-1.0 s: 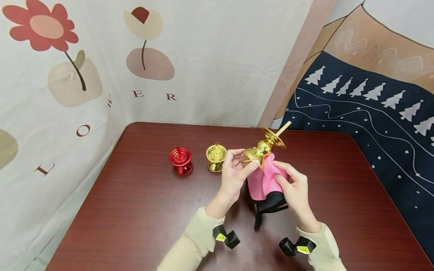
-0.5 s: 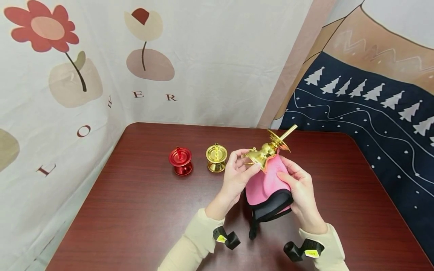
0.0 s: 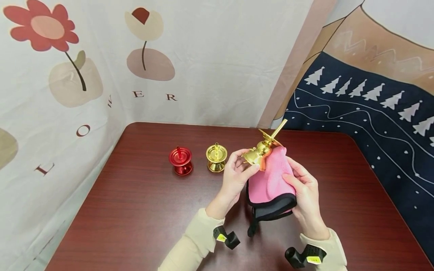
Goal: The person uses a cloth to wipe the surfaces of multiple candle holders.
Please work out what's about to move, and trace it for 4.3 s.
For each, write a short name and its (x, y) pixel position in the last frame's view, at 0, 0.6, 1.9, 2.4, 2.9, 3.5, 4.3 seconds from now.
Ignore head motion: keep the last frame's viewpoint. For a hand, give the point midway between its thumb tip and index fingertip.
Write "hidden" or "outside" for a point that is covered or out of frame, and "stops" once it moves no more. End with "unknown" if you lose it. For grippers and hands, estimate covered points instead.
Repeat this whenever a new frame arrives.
gold candle holder: (263, 148) (261, 153) (264, 151) (278, 151) (286, 155) (291, 162) (287, 165)
pink cloth with black trim: (271, 184) (271, 186) (295, 193) (308, 198) (317, 203) stops
left hand: (248, 160) (250, 163) (259, 157) (272, 158) (280, 162) (285, 167) (281, 170)
right hand: (278, 165) (269, 168) (301, 176) (318, 181) (326, 185) stops

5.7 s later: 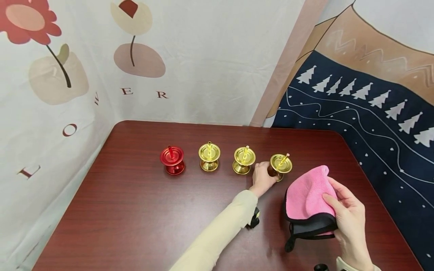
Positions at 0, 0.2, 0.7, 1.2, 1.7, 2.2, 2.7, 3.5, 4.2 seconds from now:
pink cloth with black trim: (310, 202) (310, 202) (307, 198) (305, 197) (303, 197) (302, 196) (302, 197) (297, 194) (283, 190)
left hand: (271, 173) (266, 173) (250, 174) (236, 166) (237, 167) (238, 166) (237, 167) (236, 172) (236, 175)
right hand: (319, 185) (318, 184) (317, 181) (314, 181) (312, 181) (311, 180) (310, 180) (306, 178) (292, 172)

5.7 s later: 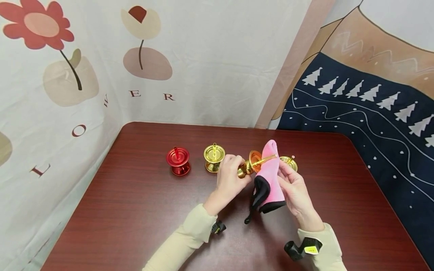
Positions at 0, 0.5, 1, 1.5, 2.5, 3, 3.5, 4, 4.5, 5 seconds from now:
gold candle holder: (252, 165) (255, 167) (256, 166) (255, 166) (256, 164) (251, 160) (253, 156) (252, 157) stops
pink cloth with black trim: (269, 181) (268, 180) (274, 175) (280, 171) (273, 178) (278, 177) (265, 179) (268, 183) (272, 175) (270, 176)
left hand: (241, 172) (243, 172) (245, 173) (242, 172) (243, 170) (240, 166) (244, 162) (241, 162) (241, 164) (238, 165)
right hand: (268, 168) (266, 168) (276, 162) (286, 162) (273, 166) (281, 166) (268, 166) (271, 168) (273, 169) (272, 172)

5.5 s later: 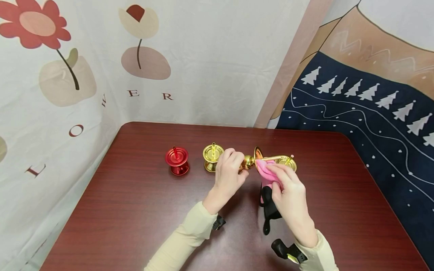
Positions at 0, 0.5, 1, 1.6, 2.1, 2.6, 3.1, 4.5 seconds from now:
right hand: (267, 172) (264, 169) (275, 166) (270, 165) (272, 165) (269, 176) (268, 168) (273, 172)

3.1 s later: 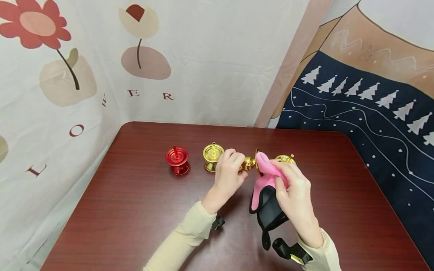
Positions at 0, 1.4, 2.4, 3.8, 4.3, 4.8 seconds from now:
gold candle holder: (252, 163) (251, 160) (258, 155) (269, 152) (269, 152) (259, 145)
pink cloth with black trim: (267, 189) (270, 187) (258, 189) (265, 186) (264, 186) (262, 182)
left hand: (238, 167) (241, 166) (248, 165) (251, 162) (250, 162) (241, 157)
right hand: (268, 168) (273, 171) (264, 166) (277, 163) (274, 163) (267, 167)

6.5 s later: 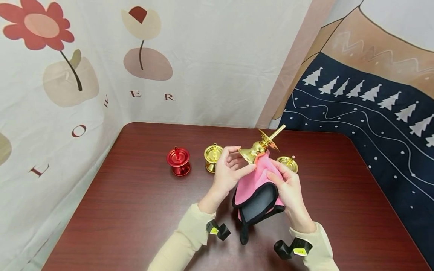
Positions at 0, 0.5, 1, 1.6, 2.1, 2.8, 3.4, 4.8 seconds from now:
pink cloth with black trim: (258, 189) (265, 175) (263, 172) (260, 172) (262, 181) (257, 188) (261, 185) (262, 187)

